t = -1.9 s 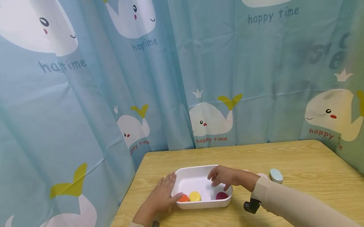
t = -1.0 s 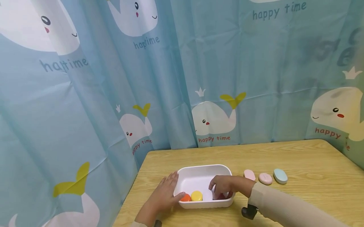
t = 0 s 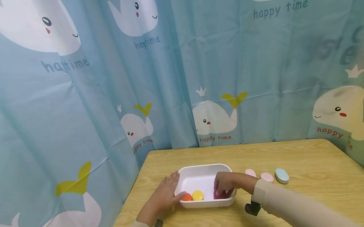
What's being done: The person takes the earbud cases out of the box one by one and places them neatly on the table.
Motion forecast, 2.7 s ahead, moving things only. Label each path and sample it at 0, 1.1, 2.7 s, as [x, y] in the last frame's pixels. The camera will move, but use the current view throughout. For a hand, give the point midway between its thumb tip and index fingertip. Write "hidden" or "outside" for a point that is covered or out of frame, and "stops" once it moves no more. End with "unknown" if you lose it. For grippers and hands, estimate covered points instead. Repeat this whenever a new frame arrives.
magenta earbud case: [220, 194] [223, 186] hidden
right hand: [217, 195] [220, 183] unknown

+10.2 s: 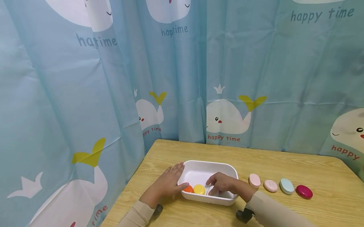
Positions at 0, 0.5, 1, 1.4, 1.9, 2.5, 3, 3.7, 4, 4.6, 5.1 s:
white earbud case: [212, 191] [215, 192] [217, 191] [215, 189] [218, 183] [229, 179] [242, 179] [252, 188] [256, 196] [259, 201] [259, 202]
right hand: [208, 192] [210, 194] [212, 194] [213, 188] [215, 180] [229, 176] [242, 176] [252, 186] [256, 193] [259, 198] [259, 199]

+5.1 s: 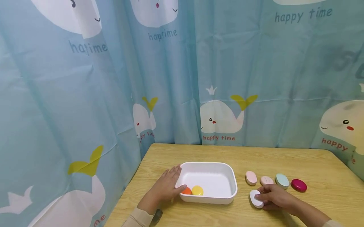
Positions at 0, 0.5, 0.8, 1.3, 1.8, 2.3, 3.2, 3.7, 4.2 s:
right hand: [257, 196] [259, 198] [259, 197] [255, 186] [241, 176] [227, 173] [206, 180] [200, 182] [196, 186]

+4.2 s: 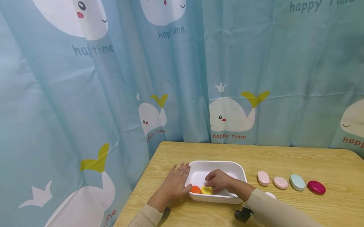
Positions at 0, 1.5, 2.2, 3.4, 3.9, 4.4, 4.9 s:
yellow earbud case: [207, 190] [209, 190] [214, 189] [233, 180] [243, 179] [256, 180] [267, 186]
right hand: [205, 185] [206, 194] [210, 190] [229, 177] [240, 176] [252, 176] [264, 182]

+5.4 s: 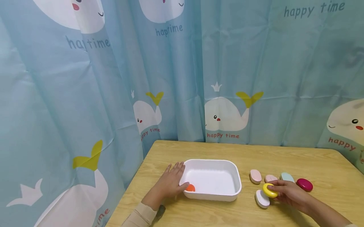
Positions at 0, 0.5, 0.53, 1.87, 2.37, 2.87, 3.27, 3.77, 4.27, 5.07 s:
yellow earbud case: [270, 190] [278, 195] [278, 195] [280, 200] stops
right hand: [267, 187] [276, 192] [276, 192] [278, 197] unknown

